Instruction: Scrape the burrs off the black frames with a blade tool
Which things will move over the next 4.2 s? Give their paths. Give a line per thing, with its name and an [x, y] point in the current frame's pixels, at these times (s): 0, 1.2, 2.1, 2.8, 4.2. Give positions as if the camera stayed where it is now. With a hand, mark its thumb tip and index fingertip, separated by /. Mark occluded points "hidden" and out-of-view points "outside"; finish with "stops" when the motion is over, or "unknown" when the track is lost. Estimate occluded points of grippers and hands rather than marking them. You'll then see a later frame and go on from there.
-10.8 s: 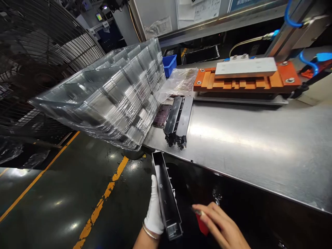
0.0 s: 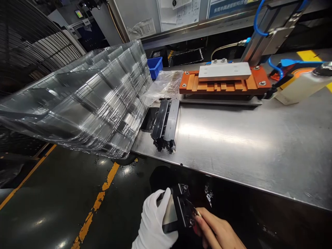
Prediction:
black plastic frame with metal plate: [174, 209] [159, 200] [159, 202] [157, 207] [157, 207]
metal utility knife: [199, 217] [198, 225] [203, 206] [200, 206] [192, 231]
left hand: [168, 217]/[166, 192] [153, 208]/[171, 185] [155, 210]/[173, 187] [156, 217]/[177, 200] [153, 222]/[170, 213]
right hand: [196, 217]/[194, 230] [190, 210]/[187, 223] [200, 209]/[192, 194] [199, 210]/[188, 198] [194, 216]/[187, 224]

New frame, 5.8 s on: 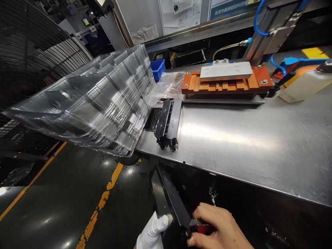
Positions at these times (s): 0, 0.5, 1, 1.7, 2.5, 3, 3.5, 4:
black plastic frame with metal plate: [170, 206] [168, 205] [167, 203] [167, 200] [165, 198] [161, 191] [141, 205] [144, 199]
metal utility knife: [200, 223] [198, 207] [196, 204] [206, 201] [194, 213] [193, 207] [191, 217] [189, 213]
left hand: [167, 215]/[177, 218] [165, 207]/[173, 221] unknown
right hand: [185, 237]/[201, 235] [190, 219]/[193, 217] [189, 213]/[195, 209] [194, 205]/[192, 202] [179, 220]/[192, 222] [183, 208]/[190, 215] [186, 204]/[176, 211] [185, 206]/[176, 210]

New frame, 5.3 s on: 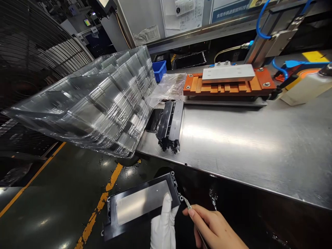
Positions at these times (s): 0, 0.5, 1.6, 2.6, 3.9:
black plastic frame with metal plate: [143, 205] [144, 205] [152, 194] [157, 194] [154, 201]
metal utility knife: [196, 221] [196, 221] [219, 201] [217, 202] [214, 193]
left hand: [179, 212]/[170, 196] [179, 213]/[169, 196] [172, 197]/[173, 187] [174, 198]/[176, 192] [165, 200]/[171, 195]
right hand: [188, 207]/[186, 225] [186, 207]/[188, 231] [191, 206]/[194, 203] [191, 216]/[199, 208] [197, 187]/[203, 200]

